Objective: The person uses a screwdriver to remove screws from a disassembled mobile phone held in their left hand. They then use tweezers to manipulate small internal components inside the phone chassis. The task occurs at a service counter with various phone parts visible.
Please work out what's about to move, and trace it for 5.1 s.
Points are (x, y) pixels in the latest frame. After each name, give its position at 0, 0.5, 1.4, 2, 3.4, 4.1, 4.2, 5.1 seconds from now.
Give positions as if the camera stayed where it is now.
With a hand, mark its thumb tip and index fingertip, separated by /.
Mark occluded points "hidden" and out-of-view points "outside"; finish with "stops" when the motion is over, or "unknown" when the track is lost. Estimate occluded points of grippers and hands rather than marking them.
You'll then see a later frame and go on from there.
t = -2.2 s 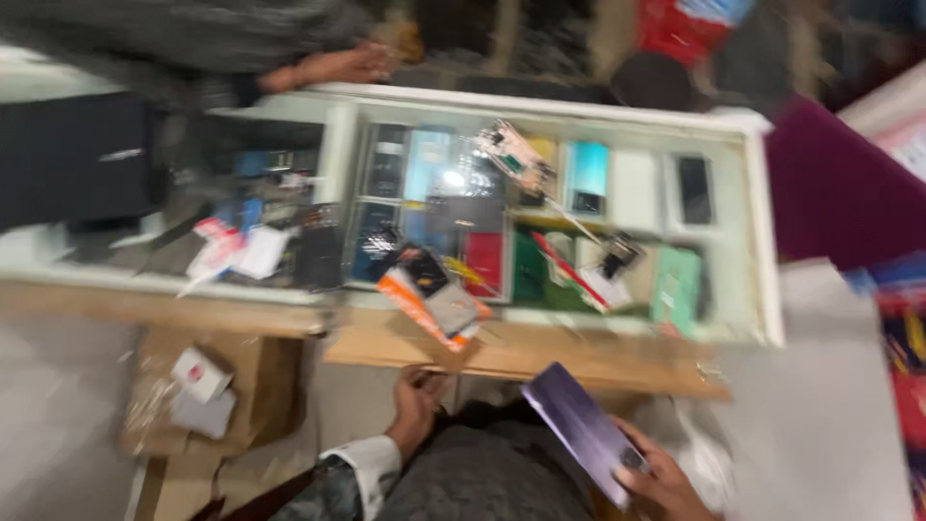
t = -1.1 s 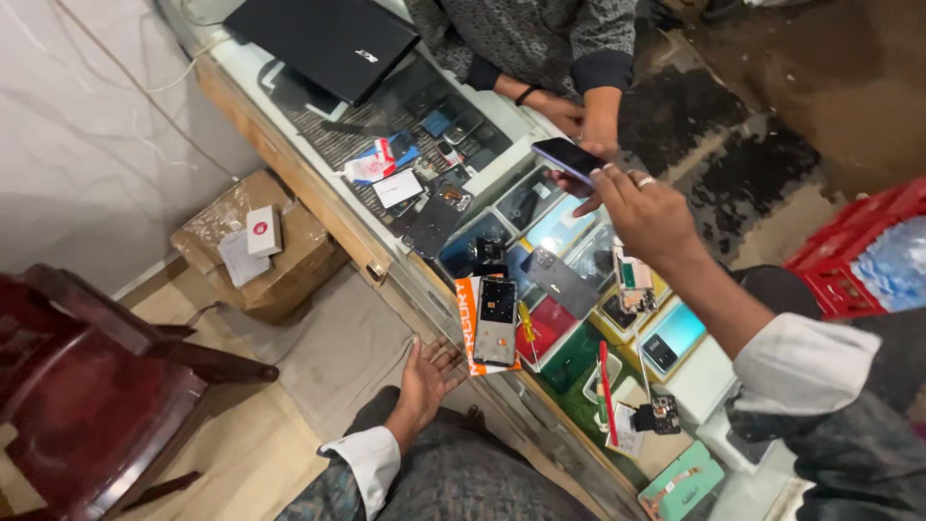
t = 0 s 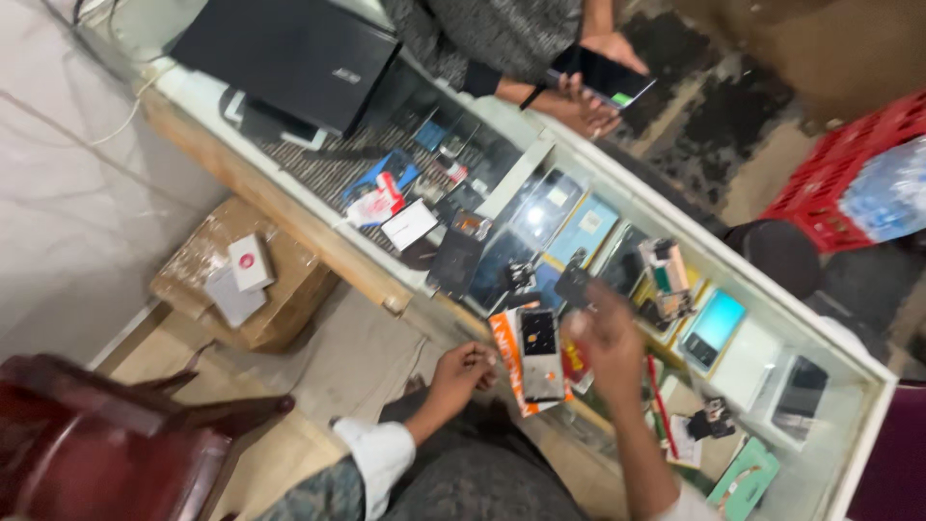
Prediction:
black and silver phone chassis: (540, 355) (540, 355) (540, 355) (543, 356) (530, 389) (528, 400) (527, 392) (467, 414)
yellow-handled screwdriver: (574, 359) (574, 359) (574, 359) (574, 359) (584, 394) (757, 502) outside (541, 413)
left hand: (490, 359)/(493, 360) (502, 368)/(504, 363) (508, 346)/(498, 337) (550, 358)/(513, 302) (526, 366)/(515, 341) (515, 367)/(509, 344) (513, 356)/(507, 334) (449, 385)/(446, 363)
right hand: (573, 327)/(592, 294) (579, 369)/(583, 360) (617, 200)/(620, 159) (566, 360)/(575, 337) (556, 394)/(551, 402) (709, 416)/(723, 373) (725, 455)/(722, 394) (531, 406)/(526, 382)

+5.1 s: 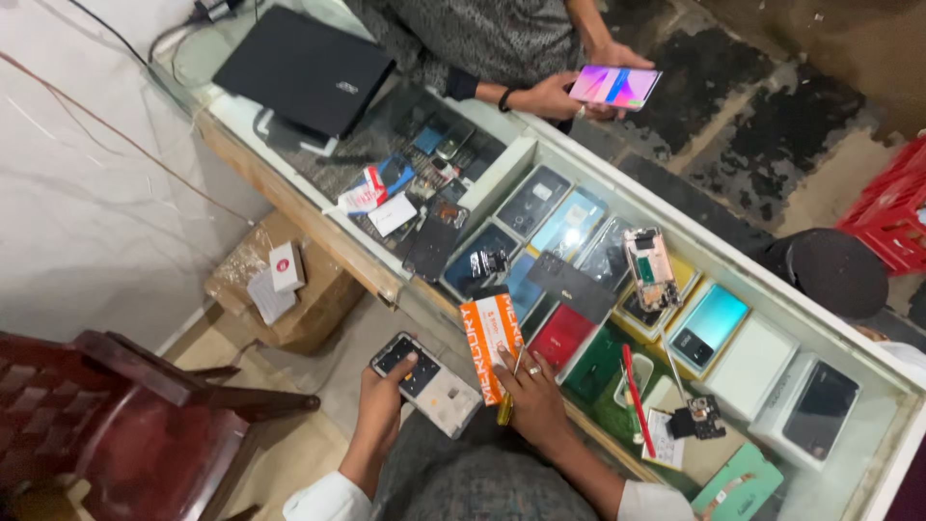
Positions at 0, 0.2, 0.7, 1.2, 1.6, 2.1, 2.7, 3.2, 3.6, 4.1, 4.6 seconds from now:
black and silver phone chassis: (427, 384) (429, 384) (445, 388) (487, 395) (522, 415) (531, 459) outside outside outside outside outside
yellow-handled screwdriver: (509, 394) (548, 403) (585, 447) (599, 445) (610, 432) (673, 486) outside (557, 503) (586, 400) (588, 378) (588, 378)
orange and white Mercury packet: (495, 347) (506, 351) (559, 378) (536, 371) stops
long metal tweezers: (679, 381) (679, 381) (679, 381) (679, 381) (679, 381) (679, 381) (679, 381) (679, 381) (679, 381) (671, 365) (797, 364)
left hand: (414, 356)/(416, 338) (417, 361)/(418, 353) (434, 360)/(437, 355) (479, 367)/(476, 354) (519, 381)/(521, 372) (535, 418)/(533, 401) (505, 516)/(495, 459) outside/(430, 492) outside/(462, 513) (529, 499)/(522, 470) (592, 505)/(588, 473)
right hand: (506, 391)/(499, 365) (535, 384)/(534, 368) (571, 422)/(574, 409) (582, 428)/(584, 408) (593, 421)/(587, 412) (664, 463)/(667, 436) outside/(663, 476) (537, 474)/(550, 475) (577, 395)/(597, 412) (673, 391)/(689, 377) (755, 360)/(758, 352)

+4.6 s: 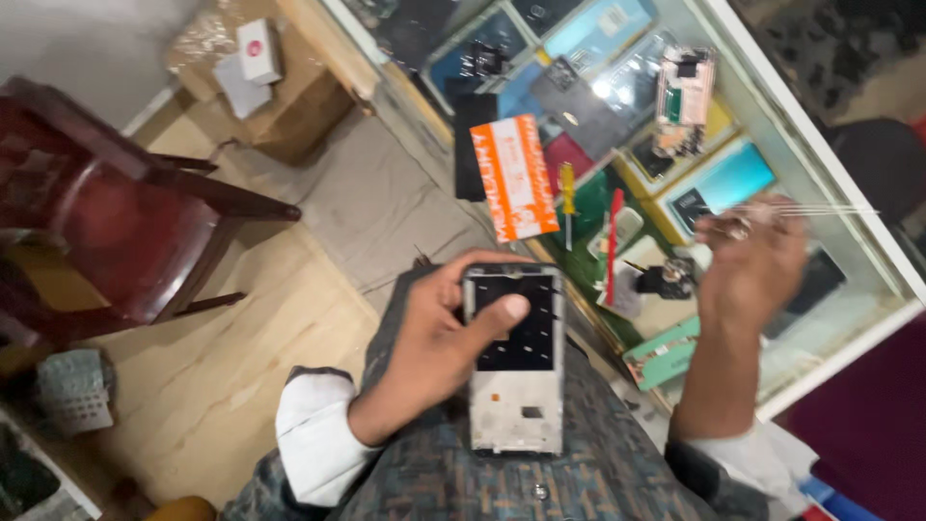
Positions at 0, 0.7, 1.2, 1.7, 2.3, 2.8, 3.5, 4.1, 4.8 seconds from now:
black and silver phone chassis: (515, 359) (444, 375) (401, 375) (407, 384) (435, 388) (455, 387) (494, 365) (479, 336) (499, 318)
long metal tweezers: (810, 211) (523, 381) (450, 400) (413, 397) (470, 375) (493, 390) (573, 335) (726, 213) (783, 239)
left hand: (523, 300)/(530, 273) (457, 329)/(487, 299) (420, 331)/(452, 292) (424, 342)/(458, 303) (454, 342)/(481, 307) (478, 339)/(496, 306) (514, 304)/(526, 282) (491, 273)/(502, 250) (498, 253)/(502, 225)
right hand: (760, 207)/(767, 201) (532, 321)/(557, 310) (493, 320)/(505, 306) (473, 309)/(486, 306) (499, 304)/(516, 304) (507, 304)/(527, 308) (536, 284)/(551, 288) (687, 191)/(694, 184) (712, 181)/(720, 186)

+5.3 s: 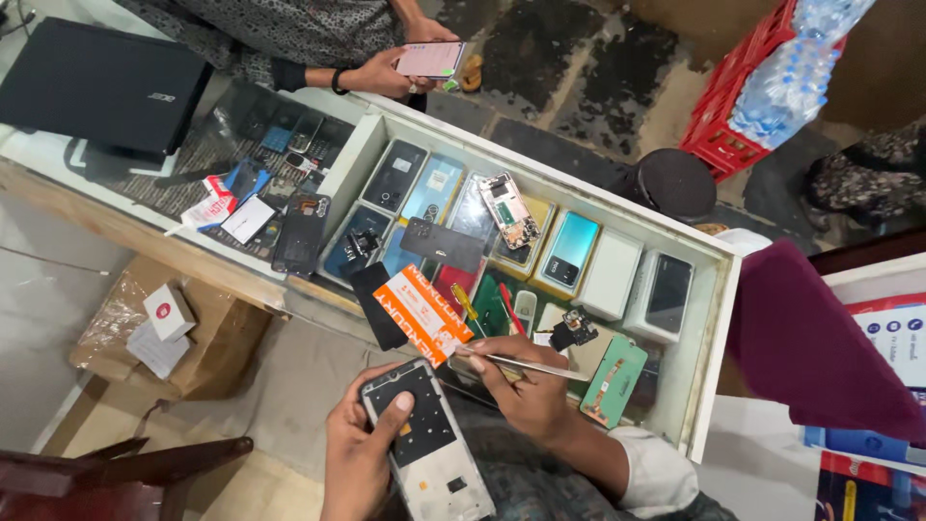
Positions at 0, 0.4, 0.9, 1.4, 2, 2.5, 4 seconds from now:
black and silver phone chassis: (427, 446) (382, 467) (322, 501) (339, 468) (407, 429) (413, 420) (431, 428)
long metal tweezers: (524, 365) (484, 402) (498, 328) (487, 338) (455, 358) (464, 337) (497, 367)
left hand: (409, 397)/(409, 372) (366, 417)/(369, 390) (303, 447)/(312, 415) (315, 423)/(317, 393) (392, 382)/(389, 357) (403, 374)/(399, 351) (433, 390)/(438, 361)
right hand: (478, 359)/(478, 348) (434, 384)/(435, 375) (485, 278)/(485, 269) (437, 311)/(441, 306) (397, 360)/(392, 347) (409, 345)/(408, 334) (430, 367)/(427, 353)

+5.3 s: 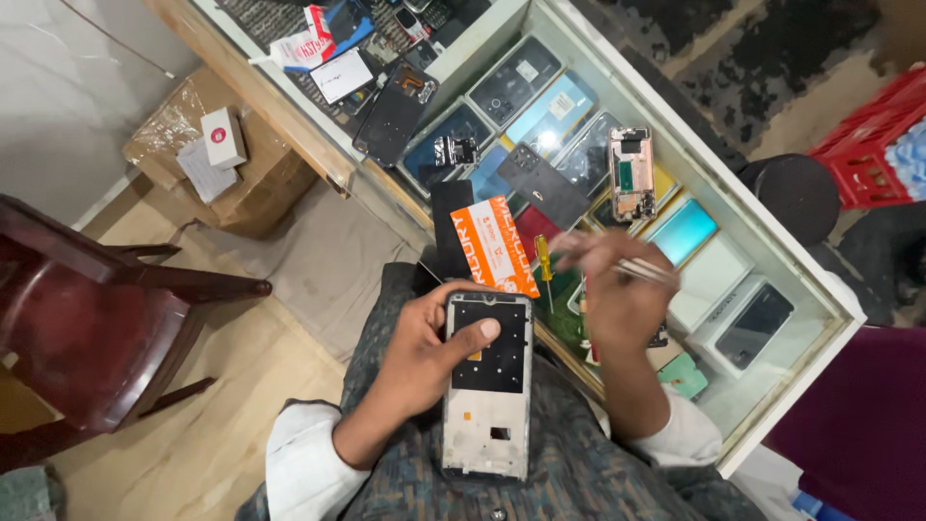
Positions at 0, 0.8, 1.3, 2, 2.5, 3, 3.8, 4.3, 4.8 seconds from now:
black and silver phone chassis: (488, 385) (493, 367) (492, 370) (483, 374) (489, 376) (467, 370) (478, 377) (457, 329) (384, 195)
long metal tweezers: (631, 263) (639, 191) (638, 188) (648, 185) (650, 167) (607, 10) (567, 190) (596, 0) outside
left hand: (494, 330)/(496, 303) (496, 309)/(498, 288) (499, 312)/(501, 288) (490, 316)/(492, 291) (498, 319)/(502, 294) (465, 314)/(467, 290) (486, 320)/(491, 292) (470, 272)/(479, 251) (405, 142)/(424, 135)
right hand: (605, 259)/(588, 257) (640, 160)/(639, 167) (633, 161)/(639, 170) (635, 161)/(638, 168) (640, 142)/(643, 145) outside (551, 176)/(587, 127) (548, 9)/outside outside

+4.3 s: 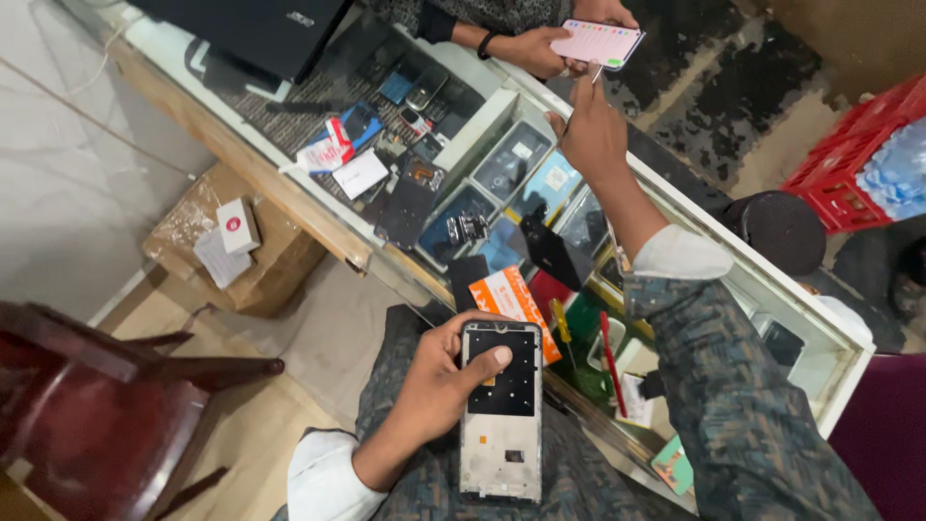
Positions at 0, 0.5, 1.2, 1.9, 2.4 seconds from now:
black and silver phone chassis: (501, 410) (419, 288) (405, 221) (410, 216) (410, 215)
long metal tweezers: (582, 98) (562, 71) (542, 81) (563, 82) (567, 89)
left hand: (507, 353)/(511, 331) (435, 239)/(448, 229) (432, 181)/(447, 181) stops
right hand: (540, 107)/(581, 61) (532, 70)/(575, 25) (518, 85)/(557, 44) (536, 80)/(581, 44) (544, 80)/(591, 48)

